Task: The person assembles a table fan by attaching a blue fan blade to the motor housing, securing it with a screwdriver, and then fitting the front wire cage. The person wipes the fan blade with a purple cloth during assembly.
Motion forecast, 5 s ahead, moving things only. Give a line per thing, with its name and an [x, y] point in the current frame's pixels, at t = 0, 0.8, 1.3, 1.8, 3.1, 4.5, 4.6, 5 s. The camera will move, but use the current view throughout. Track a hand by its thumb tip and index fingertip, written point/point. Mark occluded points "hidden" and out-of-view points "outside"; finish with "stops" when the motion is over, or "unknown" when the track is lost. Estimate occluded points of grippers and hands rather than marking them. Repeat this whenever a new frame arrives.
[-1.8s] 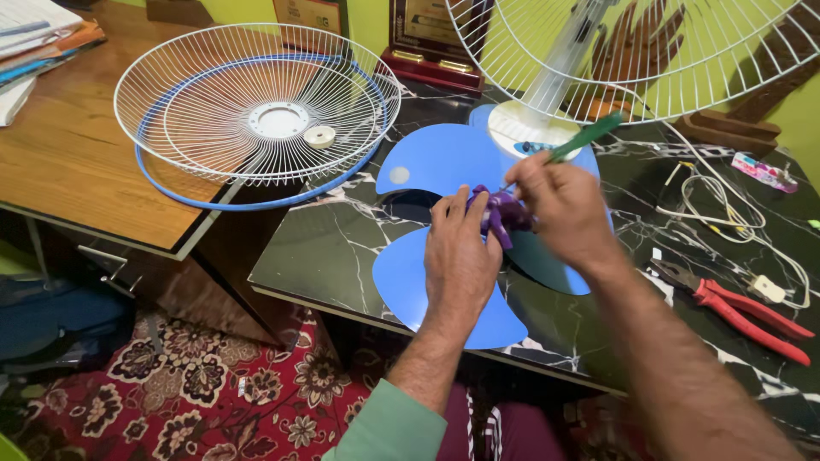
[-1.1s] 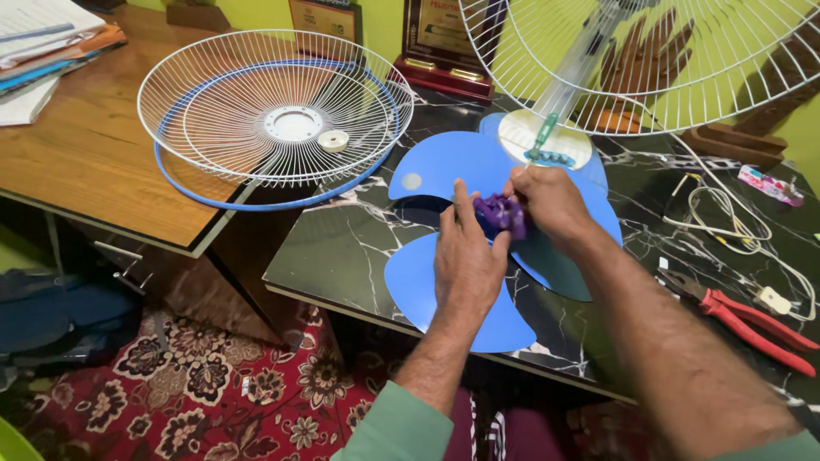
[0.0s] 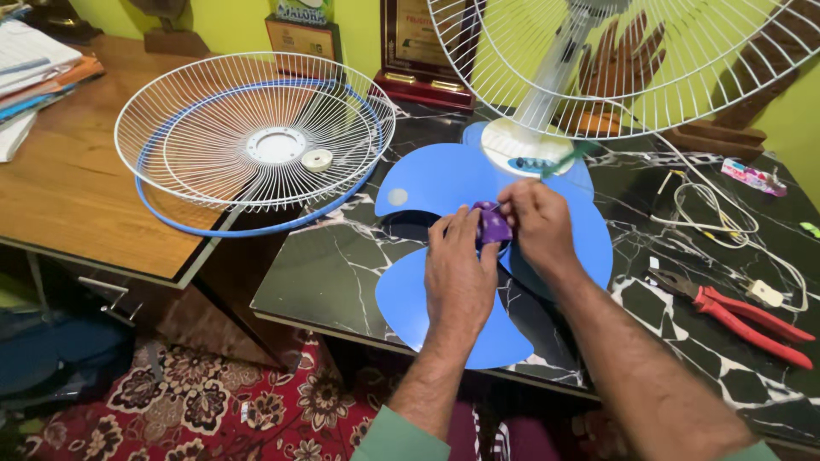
purple cloth: [491, 223] [469, 226] [488, 216] stops
green-handled screwdriver: [553, 169] [483, 176] [551, 179] [537, 175] [524, 178] [528, 180] [538, 182] [524, 188]
left hand: [496, 239]/[473, 210] [482, 249]/[444, 191] [483, 237]/[472, 206] [487, 236]/[452, 194] [480, 243]/[454, 196] [487, 242]/[477, 211] [485, 242]/[472, 214] [485, 243]/[469, 213]
right hand: [516, 181]/[501, 199] [475, 201]/[482, 213] [511, 193]/[496, 207] [500, 197]/[490, 212] [493, 196]/[485, 213] [502, 187]/[497, 200] [515, 187]/[507, 202] [500, 196]/[497, 208]

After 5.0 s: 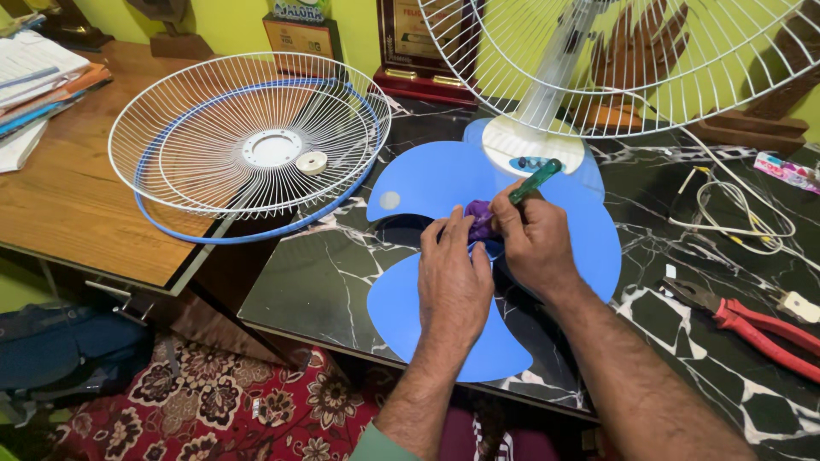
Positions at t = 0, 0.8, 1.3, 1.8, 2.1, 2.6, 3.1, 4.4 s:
green-handled screwdriver: [524, 191] [509, 176] [505, 203] [495, 221] [501, 216] [522, 178] [537, 183] [517, 203]
left hand: [482, 249]/[466, 216] [485, 249]/[447, 203] [482, 248]/[442, 203] [482, 248]/[441, 202] [484, 247]/[439, 200] [485, 249]/[437, 202] [485, 249]/[436, 202] [484, 249]/[447, 202]
right hand: [497, 199]/[495, 212] [490, 191]/[495, 204] [486, 213]/[488, 208] [478, 224]/[472, 214] [483, 217]/[481, 211] [495, 196]/[494, 207] [505, 188]/[495, 202] [499, 214]/[503, 213]

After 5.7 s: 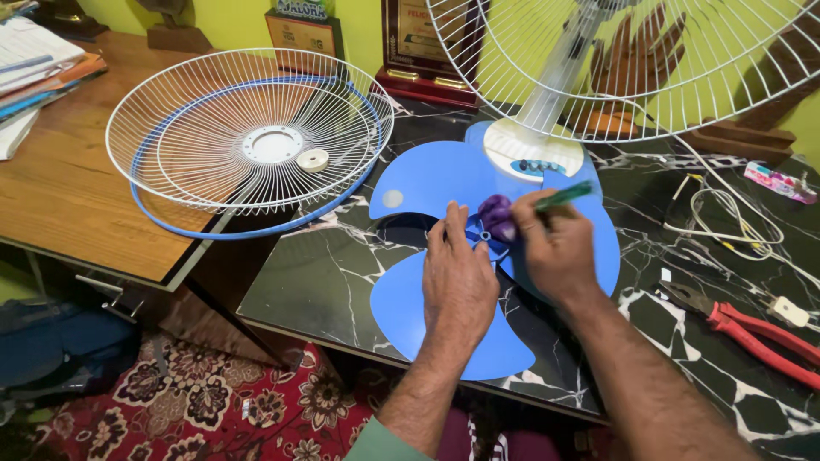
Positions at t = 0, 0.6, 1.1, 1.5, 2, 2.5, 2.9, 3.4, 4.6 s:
purple cloth: [497, 218] [496, 225] [488, 236] [483, 238] [480, 231] [497, 226] [503, 221] [491, 212] [490, 216]
green-handled screwdriver: [548, 200] [524, 196] [517, 207] [515, 219] [507, 217] [557, 198] [558, 198] [542, 209] hidden
left hand: [485, 248]/[452, 204] [464, 254]/[447, 203] [467, 253]/[452, 204] [463, 256]/[442, 201] [461, 254]/[439, 197] [471, 252]/[454, 199] [514, 249]/[497, 200] [499, 210]/[502, 191] [464, 190]/[459, 185]
right hand: [521, 204]/[519, 211] [511, 216]/[514, 219] [502, 230]/[504, 230] [494, 234]/[495, 240] [490, 228]/[495, 231] [536, 199]/[522, 209] [542, 197]/[524, 206] [559, 201]/[583, 164] [508, 224]/[501, 216]

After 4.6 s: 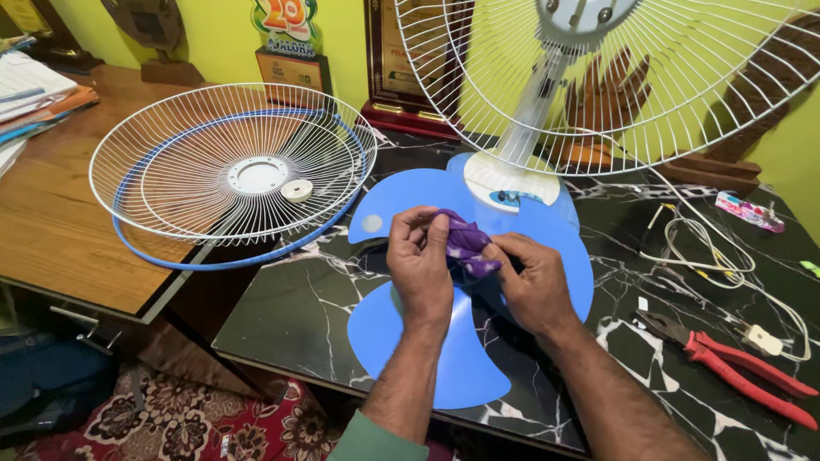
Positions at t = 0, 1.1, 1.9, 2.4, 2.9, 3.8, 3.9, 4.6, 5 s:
purple cloth: [466, 243] [472, 232] [514, 257] [494, 247] [487, 227] [483, 233] [479, 232] [460, 251] hidden
left hand: [441, 218]/[436, 213] [486, 229]/[478, 203] [486, 239]/[531, 226] [488, 235]/[491, 229] [475, 230]/[484, 224] [489, 237]/[483, 226] [487, 238]/[482, 230] [464, 276]/[414, 230] [467, 289]/[417, 241]
right hand: [485, 251]/[478, 243] [496, 246]/[477, 240] [519, 255]/[507, 267] [520, 238]/[496, 254] [508, 231]/[497, 234] [488, 255]/[499, 228] [488, 259]/[498, 231] [481, 255]/[486, 241] [462, 270]/[452, 255]

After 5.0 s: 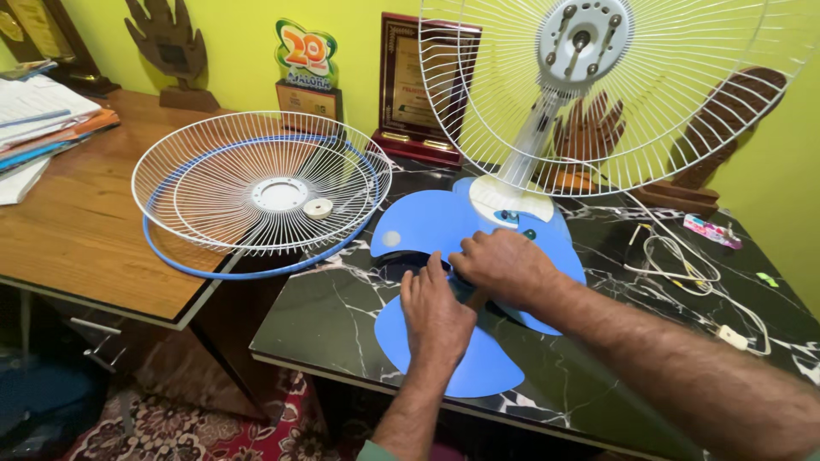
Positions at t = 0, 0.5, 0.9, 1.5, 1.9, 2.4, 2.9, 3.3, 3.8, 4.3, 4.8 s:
purple cloth: hidden hidden hidden [462, 261] hidden hidden hidden [469, 251] [472, 245] [474, 250] [474, 252]
green-handled screwdriver: [528, 234] [534, 231] [539, 250] [549, 291] [533, 232] [524, 245] [525, 252] [482, 244] [504, 231] [514, 236] [512, 247]
left hand: [482, 296]/[437, 254] [485, 294]/[453, 256] [482, 293]/[454, 261] [473, 281]/[449, 250] [482, 293]/[454, 253] [454, 287]/[453, 260] [459, 260]/[453, 254] [469, 261]/[457, 249] [471, 257]/[462, 246] [477, 265]/[457, 246] [473, 264]/[465, 259]
right hand: [477, 279]/[468, 266] [472, 271]/[471, 259] [476, 278]/[475, 267] [471, 263]/[481, 256] [479, 278]/[472, 250] [466, 263]/[470, 252] [463, 261]/[462, 249] [551, 231]/[566, 200] [481, 243]/[475, 238] [489, 242]/[480, 235] [486, 251]/[473, 246]

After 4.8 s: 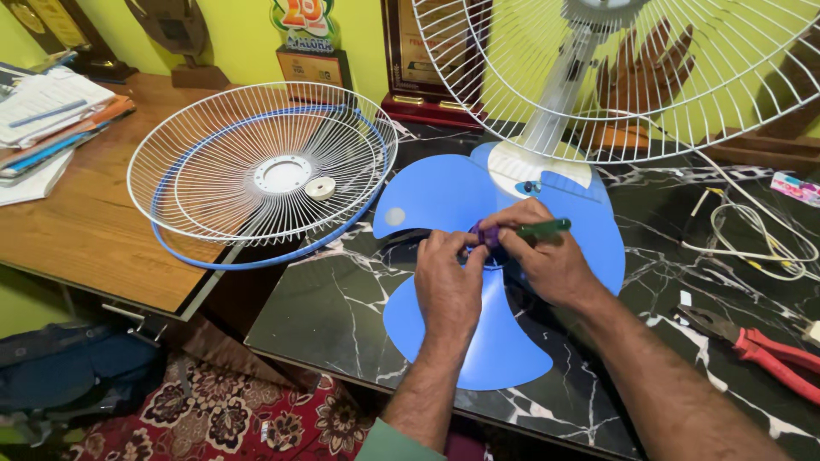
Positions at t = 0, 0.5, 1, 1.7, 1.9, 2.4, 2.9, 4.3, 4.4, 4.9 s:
purple cloth: [487, 237] [490, 231] [509, 214] [480, 227] [478, 229] [502, 222] [514, 224] [480, 247] [475, 246] [500, 230]
green-handled screwdriver: [532, 230] [530, 235] [574, 206] [507, 214] [498, 220] [557, 204] [577, 188] [501, 229] [488, 238] [537, 211]
left hand: [486, 251]/[476, 245] [473, 251]/[482, 239] [514, 267]/[464, 223] [497, 276]/[463, 224] [497, 274]/[462, 222] [511, 265]/[463, 224] [511, 267]/[463, 226] [489, 272]/[461, 224] [485, 270]/[462, 222] [504, 265]/[461, 225]
right hand: [501, 235]/[485, 230] [489, 248]/[493, 224] [520, 220]/[527, 206] [483, 234]/[483, 215] [484, 235]/[479, 219] [508, 225]/[513, 213] [523, 221]/[525, 208] [489, 257]/[483, 240] [486, 258]/[478, 242] [507, 230]/[501, 217]

